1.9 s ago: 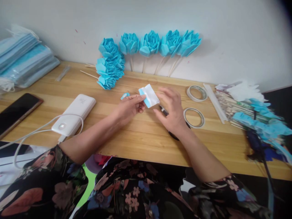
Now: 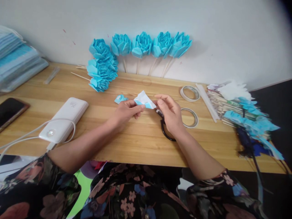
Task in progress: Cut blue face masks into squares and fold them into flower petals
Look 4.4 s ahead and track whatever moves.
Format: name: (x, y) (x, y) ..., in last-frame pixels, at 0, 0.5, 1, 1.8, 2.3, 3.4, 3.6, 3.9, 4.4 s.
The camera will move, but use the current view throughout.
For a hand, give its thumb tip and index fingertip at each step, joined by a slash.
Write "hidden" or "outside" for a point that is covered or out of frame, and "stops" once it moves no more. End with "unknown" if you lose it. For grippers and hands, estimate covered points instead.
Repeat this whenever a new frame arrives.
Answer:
blue and white mask fabric square: (145, 100) (144, 99) (145, 101) (146, 102) (149, 106) (147, 110) (146, 111) (146, 111) (141, 109)
right hand: (158, 100)/(154, 98) (150, 107)/(148, 96) (149, 108)/(151, 109) (150, 107)/(149, 98) (147, 110)/(149, 93) (151, 107)/(150, 106) (154, 109)/(149, 109) (154, 108)/(149, 109) (151, 110)/(144, 109)

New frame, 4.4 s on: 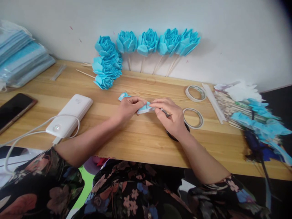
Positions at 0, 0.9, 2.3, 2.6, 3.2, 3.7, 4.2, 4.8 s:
blue and white mask fabric square: (146, 108) (148, 109) (154, 104) (153, 105) (153, 106) (153, 105) (153, 102) (154, 102)
left hand: (148, 101)/(145, 107) (149, 104)/(146, 111) (150, 105)/(147, 111) (150, 107)/(147, 112) (151, 106)/(148, 111) (151, 105)/(147, 109) (150, 105)/(146, 109) (149, 99)/(147, 110)
right hand: (156, 109)/(148, 108) (150, 110)/(152, 116) (159, 102)/(159, 102) (155, 105)/(155, 108) (155, 106)/(158, 110) (160, 99)/(153, 100) (151, 108)/(151, 106) (155, 105)/(157, 109)

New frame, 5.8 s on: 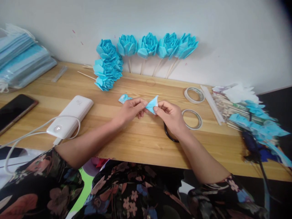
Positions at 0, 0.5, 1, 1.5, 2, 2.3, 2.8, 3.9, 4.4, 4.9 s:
left hand: (149, 103)/(146, 110) (150, 109)/(146, 112) (153, 109)/(147, 112) (151, 109)/(145, 113) (150, 110)/(146, 113) (150, 108)/(146, 111) (150, 109)/(145, 111) (149, 104)/(145, 110) (149, 106)/(145, 111) (148, 102)/(144, 109)

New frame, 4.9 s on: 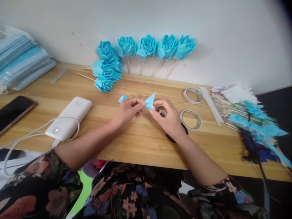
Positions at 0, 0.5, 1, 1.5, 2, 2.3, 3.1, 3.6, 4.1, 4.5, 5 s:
right hand: (150, 111)/(152, 107) (151, 111)/(150, 112) (152, 110)/(153, 111) (152, 109)/(157, 106) (154, 110)/(154, 111) (153, 108)/(151, 108) (151, 108)/(152, 99) (152, 107)/(154, 109) (151, 108)/(153, 110) (151, 109)/(154, 112) (155, 105)/(153, 112)

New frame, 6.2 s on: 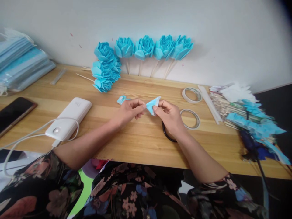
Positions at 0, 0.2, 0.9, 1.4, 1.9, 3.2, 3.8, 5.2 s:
blue and white mask fabric square: (153, 105) (152, 106) (147, 103) (147, 102) (148, 103) (149, 105) (150, 111) (148, 110)
left hand: (150, 106)/(144, 111) (147, 104)/(143, 111) (148, 104)/(141, 110) (149, 104)/(141, 111) (149, 106)/(142, 111) (150, 109)/(143, 113) (150, 115)/(143, 118) (148, 113)/(141, 117)
right hand: (152, 108)/(154, 111) (153, 108)/(154, 111) (154, 109)/(148, 104) (150, 110)/(148, 110) (149, 109)/(151, 110) (149, 110)/(152, 112) (150, 110)/(151, 109) (152, 110)/(150, 106)

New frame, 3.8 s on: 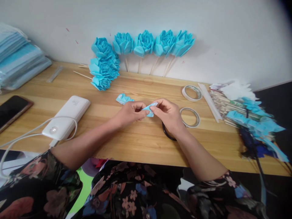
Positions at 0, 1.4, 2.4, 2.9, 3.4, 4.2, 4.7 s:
left hand: (150, 113)/(142, 117) (148, 111)/(140, 115) (150, 112)/(143, 115) (150, 109)/(143, 113) (151, 107)/(143, 112) (148, 106)/(143, 110) (149, 109)/(144, 113)
right hand: (150, 108)/(151, 108) (152, 109)/(149, 104) (153, 108)/(149, 110) (154, 107)/(146, 106) (155, 107)/(144, 105) (155, 103)/(154, 108) (152, 106)/(154, 110)

